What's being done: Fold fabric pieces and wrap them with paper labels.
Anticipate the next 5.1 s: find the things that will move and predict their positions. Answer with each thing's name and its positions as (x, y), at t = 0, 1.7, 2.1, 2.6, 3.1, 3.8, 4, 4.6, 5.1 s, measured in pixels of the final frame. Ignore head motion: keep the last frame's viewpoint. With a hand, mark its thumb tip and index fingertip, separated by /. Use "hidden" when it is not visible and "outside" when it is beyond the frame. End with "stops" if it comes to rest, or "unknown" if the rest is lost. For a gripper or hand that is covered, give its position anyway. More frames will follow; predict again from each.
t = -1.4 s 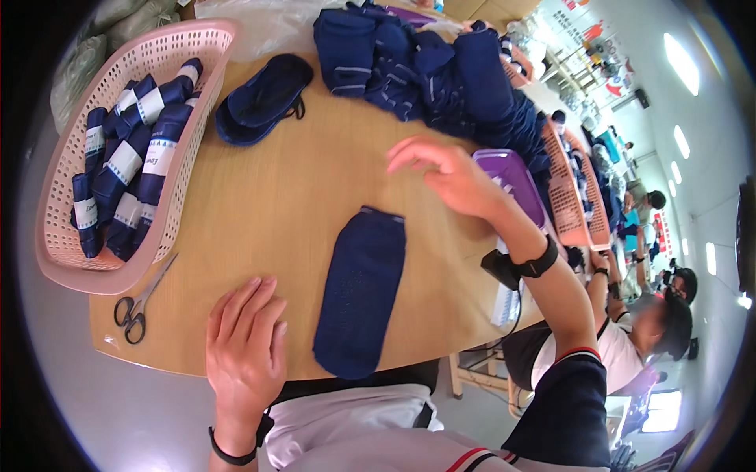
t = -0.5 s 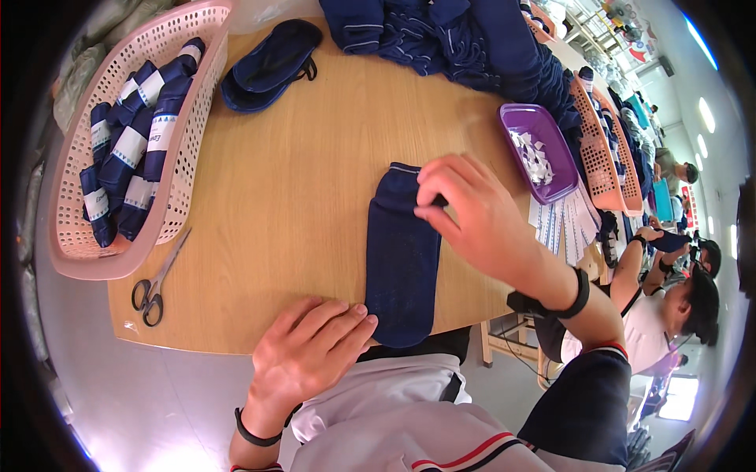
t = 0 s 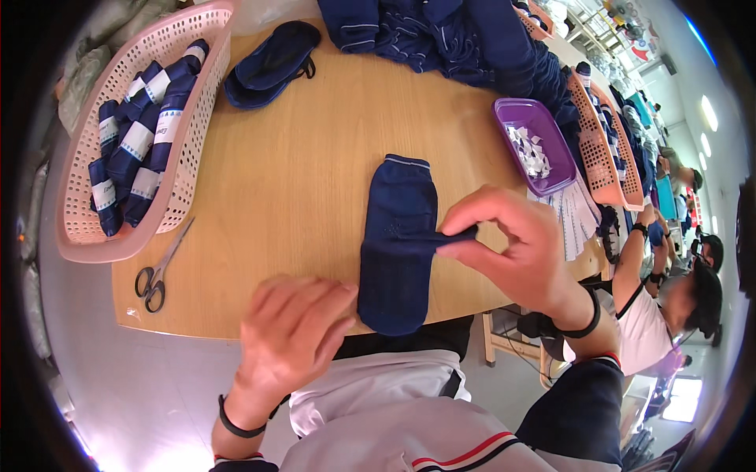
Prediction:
navy sock: (404, 250) (442, 356) (494, 350) (489, 287) (399, 250) (400, 246) (403, 243) (409, 239) (415, 221)
left hand: (348, 328)/(349, 293) (427, 382)/(417, 356) (456, 359)/(375, 231) (422, 340)/(403, 281) (373, 375)/(370, 342) (357, 332)/(375, 328) (362, 331)/(379, 327) (386, 359)/(403, 328) (417, 322)/(436, 268)
right hand: (447, 249)/(450, 227) (485, 366)/(503, 343) (485, 353)/(492, 290) (573, 222)/(546, 164) (404, 160)/(399, 143) (410, 153)/(403, 134) (410, 150)/(404, 133) (404, 163)/(398, 147) (414, 174)/(408, 159)

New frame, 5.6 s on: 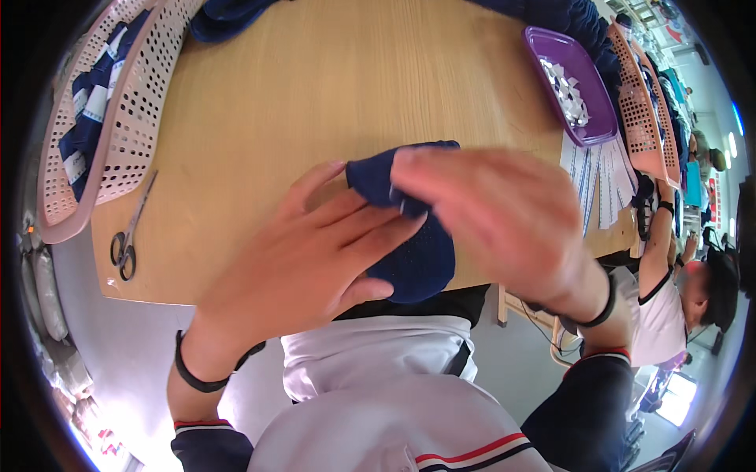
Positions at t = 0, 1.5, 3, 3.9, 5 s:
navy sock: (411, 224) (460, 138) (476, 76) stops
navy sock: (411, 224) (464, 139) (476, 76) stops
navy eye mask with black strap: (230, 12) (230, 12) hidden (399, 229) (389, 203)
left hand: (376, 292)/(396, 221) (367, 260)/(350, 164) (293, 235)/(294, 221) (371, 200)/(404, 158) (368, 206)/(392, 135)
right hand: (436, 204)/(420, 174) (464, 97)/(461, 78) outside (443, 204)/(433, 192) (411, 422)/(369, 336)

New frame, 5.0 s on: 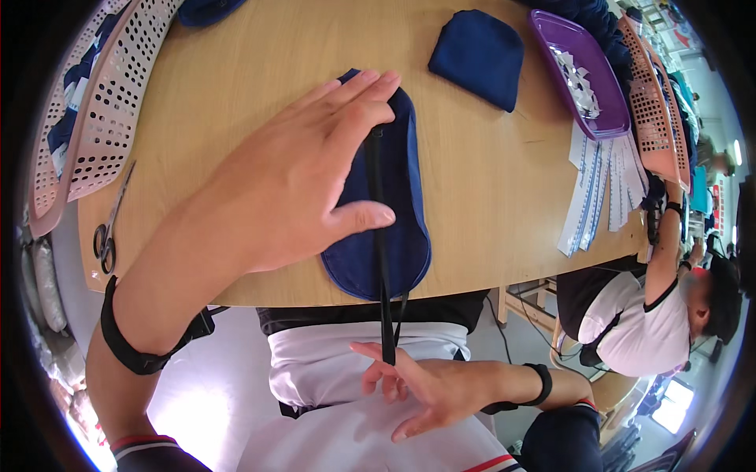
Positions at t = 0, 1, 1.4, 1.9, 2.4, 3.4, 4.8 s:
navy eye mask with black strap: (380, 195) (384, 201) (391, 186) (386, 185) (381, 179) (397, 189) (391, 157)
left hand: (357, 197)/(384, 117) (373, 237)/(387, 68) (380, 237)/(401, 72) (379, 238)/(395, 67) (357, 228)/(388, 73) (373, 230)/(412, 73) (367, 283)/(422, 216)
right hand: (398, 433)/(357, 339) (389, 167)/(419, 167) (427, 330)/(398, 240) (404, 292)/(398, 252) (388, 281)/(396, 267) (407, 411)/(396, 373) (480, 34)/(490, 29)

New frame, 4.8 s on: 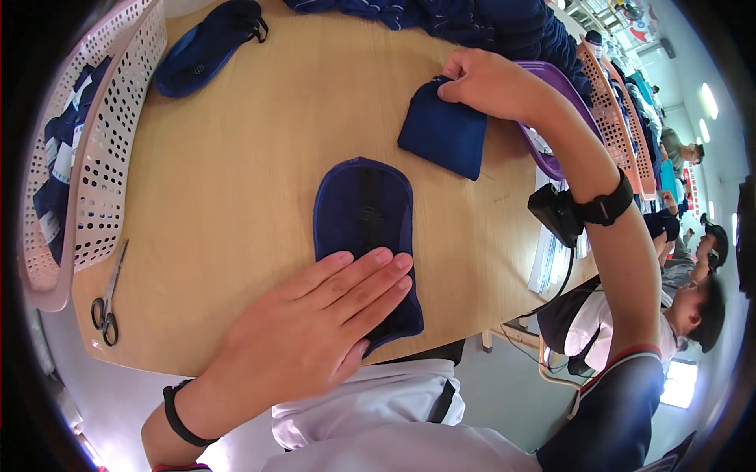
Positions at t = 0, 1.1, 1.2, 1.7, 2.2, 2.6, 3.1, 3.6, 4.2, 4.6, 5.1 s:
navy sock: (444, 130) (368, 236) (368, 238) (360, 268) (346, 277) (384, 287) (378, 219) (340, 247) (376, 257) (351, 274) (346, 290)
navy sock: (444, 130) (368, 236) (368, 238) (360, 268) (346, 277) (384, 287) (378, 219) hidden hidden hidden hidden
navy eye mask with black strap: (366, 236) (392, 323) (391, 324) (404, 332) (375, 312) (375, 312) (377, 323) (375, 339) (386, 336) (388, 353) (350, 278)
left hand: (357, 346)/(399, 285) (362, 347)/(403, 291) (362, 348)/(401, 290) (365, 370)/(407, 312) (372, 405)/(418, 358) (326, 336)/(388, 253) (333, 361)/(400, 255) (340, 368)/(364, 300) (333, 353)/(409, 293) (335, 374)/(402, 320) (344, 381)/(388, 349)
right hand: (441, 92)/(450, 83) (367, 172)/(360, 155) (369, 171)/(358, 147) (353, 252)/(304, 228) (344, 281)/(294, 237) (358, 267)/(299, 217) (392, 195)/(371, 167) (392, 272)/(371, 233) (404, 236)/(386, 220) (387, 272)/(371, 248) (401, 298)/(389, 297)

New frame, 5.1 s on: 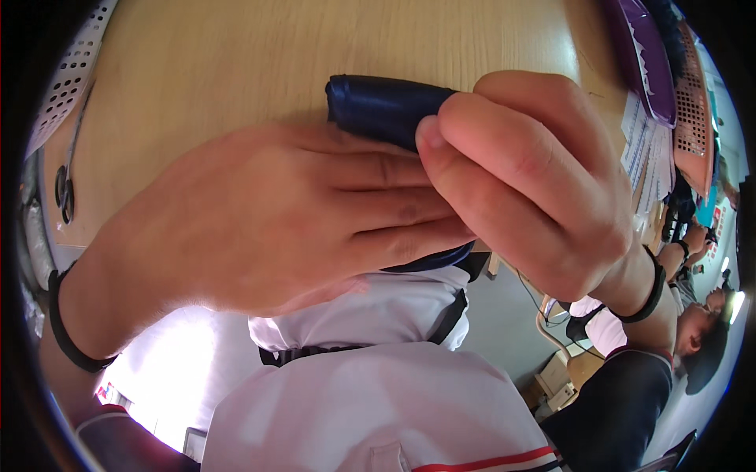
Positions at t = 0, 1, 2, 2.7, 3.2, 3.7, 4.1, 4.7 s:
navy sock: (387, 112) (474, 144) (486, 165) (448, 204) (485, 178) (458, 152) (509, 185) (503, 172)
navy eye mask with black strap: (390, 118) (458, 217) (466, 186) (442, 209) (465, 236) (451, 193) (507, 185) (499, 171)
left hand: (347, 269)/(422, 232) (399, 204)/(419, 180) (390, 168)/(421, 139) (370, 232)/(426, 166) (518, 284)/(459, 169) (485, 258)/(437, 145) (413, 193)/(479, 153) (424, 185)/(463, 174)
right hand: (461, 159)/(452, 142) (471, 180)/(448, 131) (477, 179)/(455, 126) (481, 261)/(524, 179) (481, 227)/(465, 115) (573, 225)/(598, 195) (488, 206)/(497, 126) (493, 192)/(481, 133)

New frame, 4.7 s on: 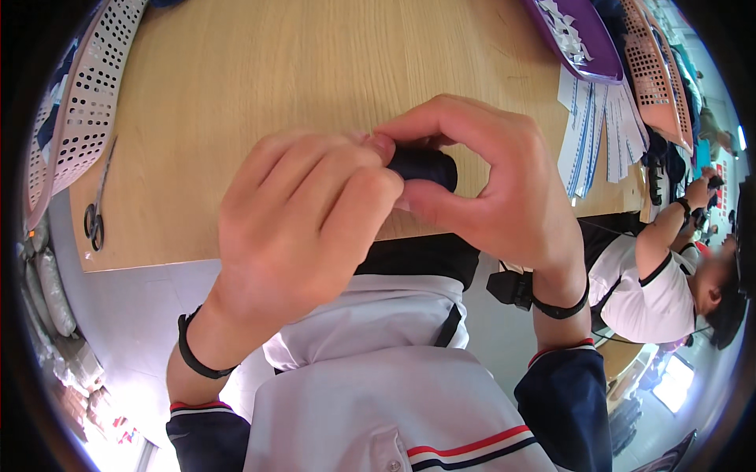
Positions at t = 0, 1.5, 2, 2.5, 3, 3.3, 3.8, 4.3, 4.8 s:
navy sock: (422, 168) (391, 93) (397, 86) (395, 88) (386, 68) (360, 100) (391, 112) (389, 87) (343, 121)
navy sock: hidden (391, 93) (397, 86) (395, 88) (386, 68) (360, 100) (391, 112) (389, 87) hidden
navy eye mask with black strap: (422, 168) (375, 167) (385, 165) (384, 163) (387, 154) (385, 157) (392, 175) (390, 210) (381, 230)
left hand: (366, 193)/(377, 175) (372, 242)/(386, 188) (371, 238)/(401, 191) (363, 236)/(400, 192) (364, 235)/(401, 193) (364, 238)/(402, 198) (298, 258)/(371, 142) (347, 249)/(414, 134) (347, 262)/(378, 196)
right hand: (421, 186)/(394, 141) (401, 46)/(405, 13) (382, 28)/(399, 19) (381, 38)/(396, 24) (374, 15)/outside (365, 97)/(318, 31) (355, 94)/(308, 25) (383, 54)/(378, 42) (403, 148)/(372, 98)

